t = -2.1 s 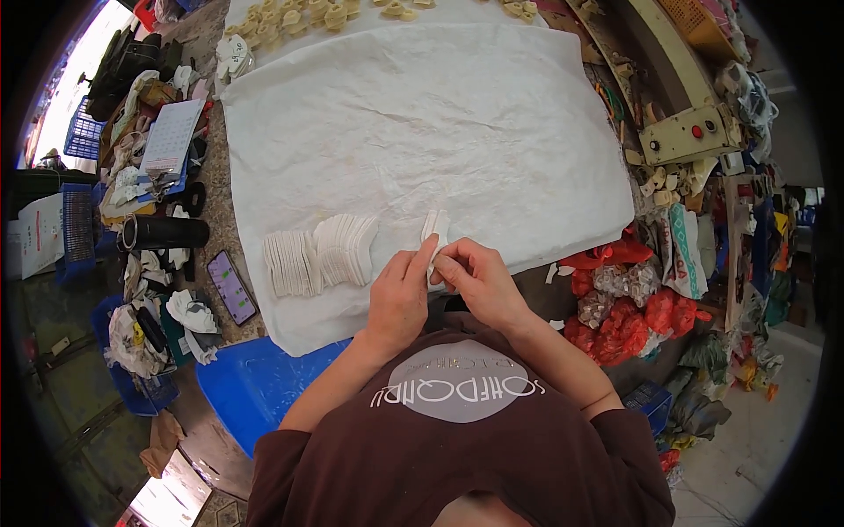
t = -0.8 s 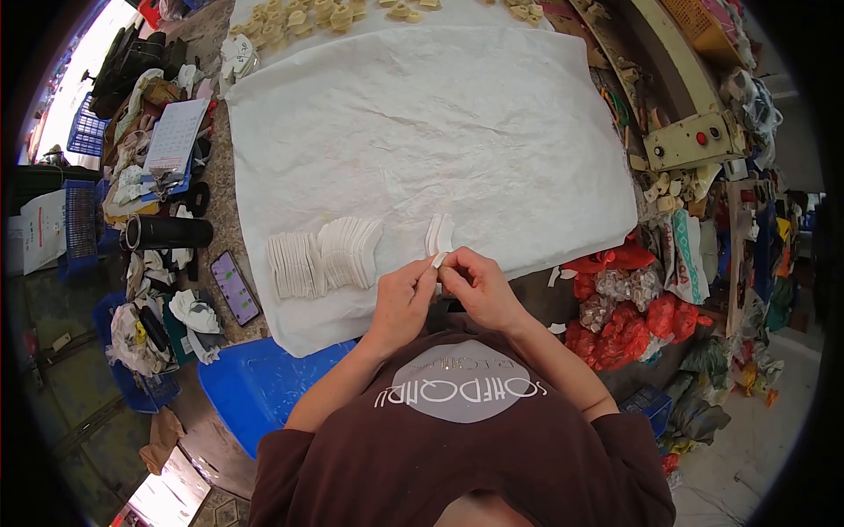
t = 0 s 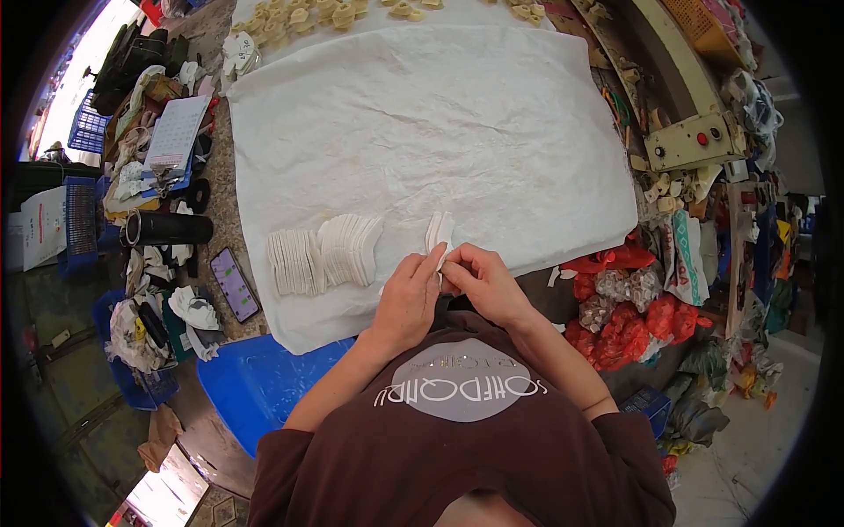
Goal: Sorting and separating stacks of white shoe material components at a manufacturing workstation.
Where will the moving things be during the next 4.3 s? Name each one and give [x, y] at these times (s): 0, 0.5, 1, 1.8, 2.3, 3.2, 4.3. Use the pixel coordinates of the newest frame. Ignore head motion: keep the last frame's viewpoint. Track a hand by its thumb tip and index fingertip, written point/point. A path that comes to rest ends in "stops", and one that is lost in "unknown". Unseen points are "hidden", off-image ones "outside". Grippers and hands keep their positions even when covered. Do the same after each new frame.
curved white shoe piece: [440, 263] [440, 272] [397, 306] [448, 265] [455, 239] [454, 231] [454, 231]
left hand: [434, 280]/[443, 248] [432, 272]/[442, 280] [424, 254]/[434, 276] [420, 229]/[441, 242] [433, 229]/[438, 236] [365, 250]/[364, 225] [426, 277]/[429, 233]
right hand: [445, 267]/[442, 274] [446, 275]/[448, 279] [442, 299]/[442, 297] [459, 261]/[447, 263] [567, 337]/[585, 323] [513, 269]/[515, 255] [440, 260]/[437, 265]

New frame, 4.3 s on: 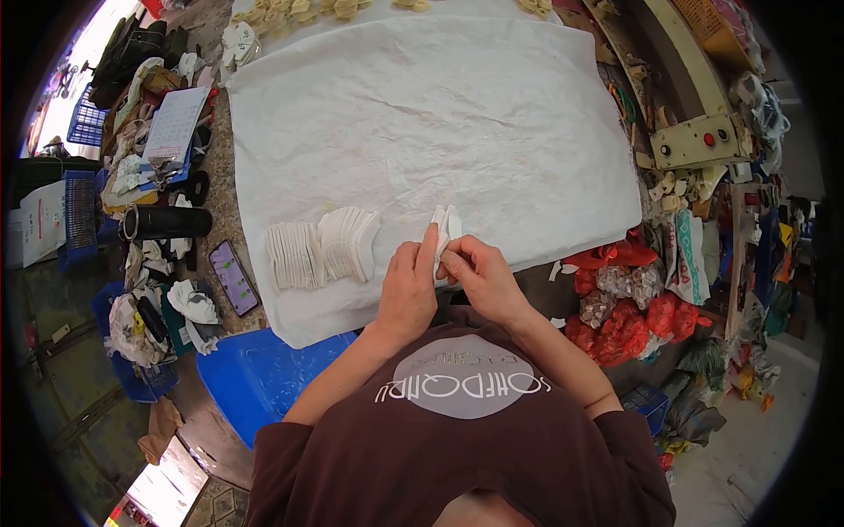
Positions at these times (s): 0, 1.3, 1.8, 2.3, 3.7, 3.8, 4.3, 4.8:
curved white shoe piece: [440, 249] [438, 277] [423, 275] [448, 252] [431, 244] [452, 246] [457, 237] [460, 225]
curved white shoe piece: hidden hidden hidden hidden [415, 240] [424, 235] [399, 257] [427, 268]
left hand: [428, 274]/[432, 229] [433, 258]/[450, 262] [417, 245]/[436, 237] [440, 263]/[453, 240] [411, 212]/[409, 195] [434, 220]/[433, 203] [397, 233]/[401, 216] [423, 236]/[435, 218]
right hand: [443, 256]/[440, 262] [447, 268]/[453, 273] [449, 288]/[453, 291] [451, 262]/[451, 268] [526, 280]/[533, 258] [490, 260]/[486, 244] [464, 245]/[469, 244] [435, 259]/[435, 254]

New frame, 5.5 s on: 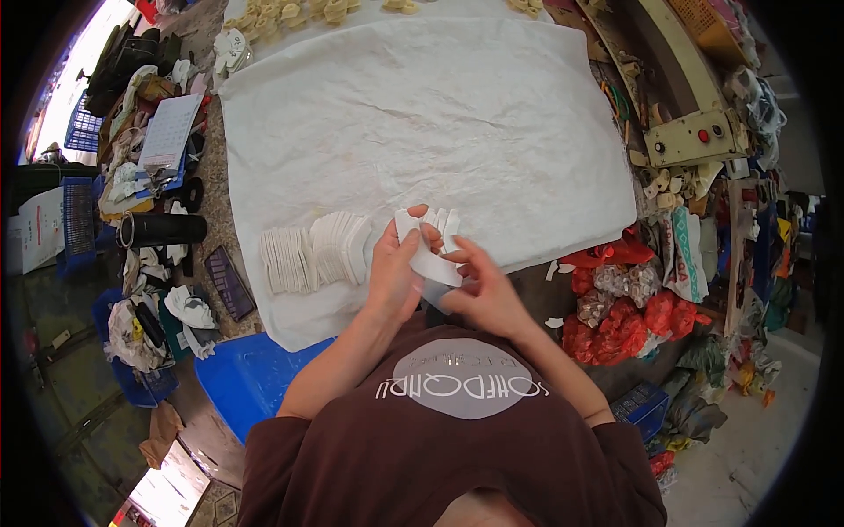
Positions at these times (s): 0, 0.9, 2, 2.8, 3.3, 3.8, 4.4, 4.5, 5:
curved white shoe piece: [425, 257] [435, 251] [442, 256] [426, 250] [437, 248] [436, 246] [436, 268] [436, 269] [438, 274]
left hand: [418, 228]/[425, 210] [431, 259]/[441, 240] [435, 267]/[439, 228] [415, 247]/[435, 231] [429, 264]/[442, 232] [429, 263]/[441, 232] [435, 255]/[445, 241] [434, 254]/[442, 241] [437, 261]/[445, 245]
right hand: [442, 280]/[447, 246] [547, 336]/[551, 322] [448, 247]/[450, 256] [436, 262]/[434, 265] [442, 249]/[439, 256] [440, 248]/[439, 254] [445, 257]/[444, 255] [445, 260]/[444, 257] [447, 262]/[452, 261]

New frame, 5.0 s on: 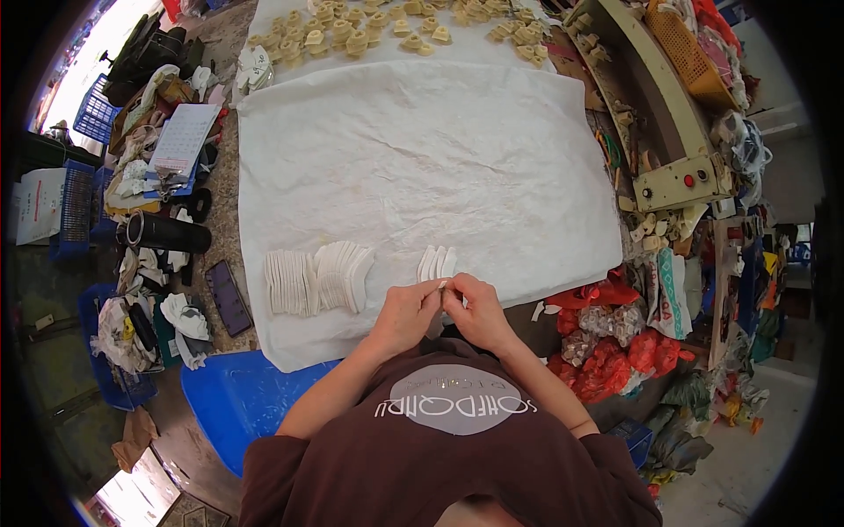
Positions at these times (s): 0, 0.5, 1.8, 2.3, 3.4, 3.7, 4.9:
curved white shoe piece: [438, 306] [431, 314] [460, 267] stops
curved white shoe piece: hidden hidden hidden [367, 261] [439, 290] [418, 286] [446, 288]
left hand: [438, 293]/[446, 280] [426, 285]/[436, 297] [437, 255]/[438, 243] [362, 281]/[359, 254] [430, 293]/[436, 274] [418, 272]/[430, 258] [433, 297]/[448, 265]
right hand: [447, 295]/[451, 294] [443, 312]/[445, 309] [508, 332]/[510, 316] [488, 313]/[487, 303] [457, 295]/[460, 300] [531, 345]/[532, 337] [449, 290]/[450, 297]

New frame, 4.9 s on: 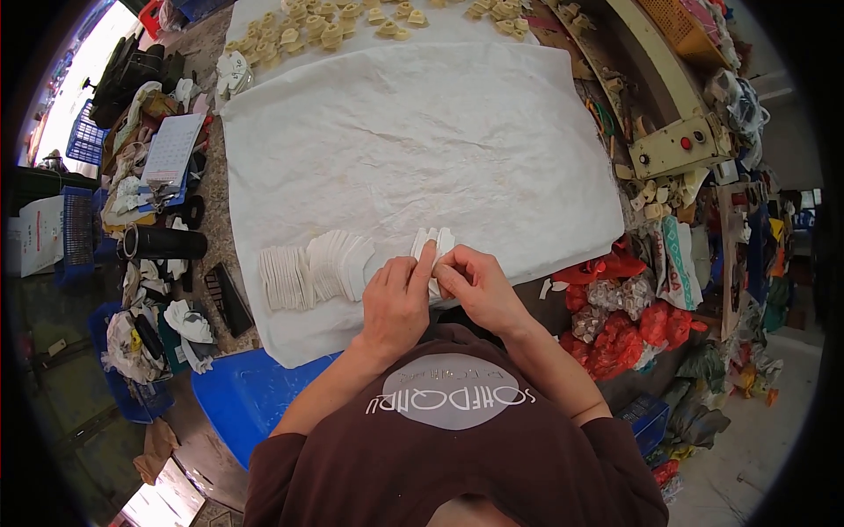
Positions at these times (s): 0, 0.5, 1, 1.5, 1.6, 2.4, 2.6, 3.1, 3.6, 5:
curved white shoe piece: [433, 269] [430, 270] [411, 290] [378, 288] [387, 291] [400, 254] [428, 253] [456, 239] [445, 234] [445, 234]
curved white shoe piece: hidden hidden hidden hidden hidden hidden hidden hidden [365, 255] [407, 276]
left hand: [421, 280]/[432, 245] [425, 281]/[436, 257] [423, 279]/[433, 271] [401, 255]/[418, 261] [399, 254]/[417, 259] [376, 239]/[386, 253] [398, 239]/[408, 253] [420, 276]/[427, 279] [364, 274]/[358, 250] [421, 287]/[422, 250]
right hand: [436, 270]/[438, 279] [435, 278]/[434, 283] [436, 283]/[437, 284] [433, 308]/[434, 301] [432, 297]/[433, 281] [512, 331]/[506, 326] [509, 322]/[507, 308] [465, 271]/[468, 272] [461, 268]/[469, 255] [486, 291]/[488, 296]

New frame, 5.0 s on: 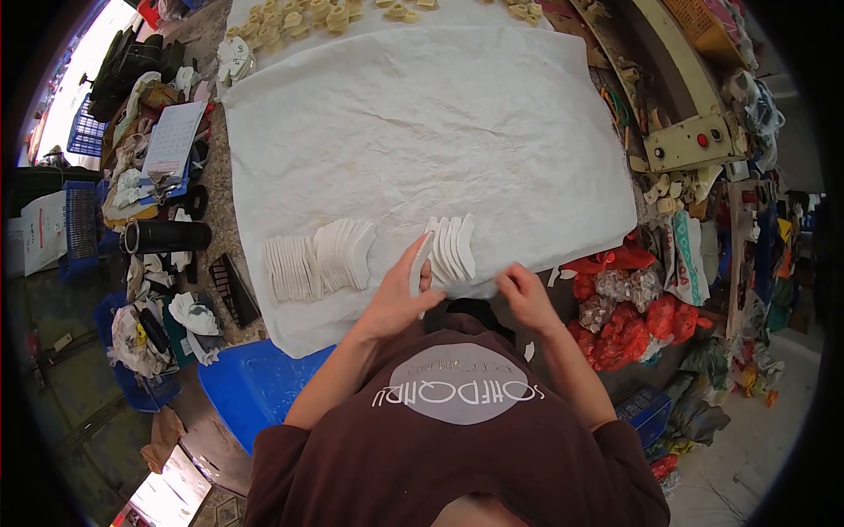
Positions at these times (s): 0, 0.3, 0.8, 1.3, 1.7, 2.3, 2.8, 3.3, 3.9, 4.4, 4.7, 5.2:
curved white shoe piece: [418, 265] [426, 253] [440, 254] [430, 255] [442, 258] [435, 273] [420, 274] [415, 248] [472, 233] stops
curved white shoe piece: hidden hidden hidden hidden hidden hidden hidden hidden [370, 235] [385, 269] [415, 275] [425, 281]
left hand: [434, 280]/[436, 241] [427, 265]/[442, 244] [408, 254]/[412, 225] [428, 265]/[430, 228] [433, 274]/[436, 233] [431, 265]/[446, 260] [408, 249]/[414, 269] [389, 225]/[398, 244] [372, 255]/[366, 235] [389, 253]/[388, 246] [424, 261]/[427, 255] [425, 254]/[435, 251]
right hand: [499, 283]/[501, 288] [556, 315]/[562, 311] [471, 271]/[470, 264] [441, 260]/[439, 257] [445, 264]/[447, 271] [444, 274]/[444, 275] [438, 289]/[437, 286] [519, 315]/[518, 302] [479, 255]/[483, 248] [468, 255]/[469, 250] [441, 263]/[440, 259] [479, 262]/[477, 264]

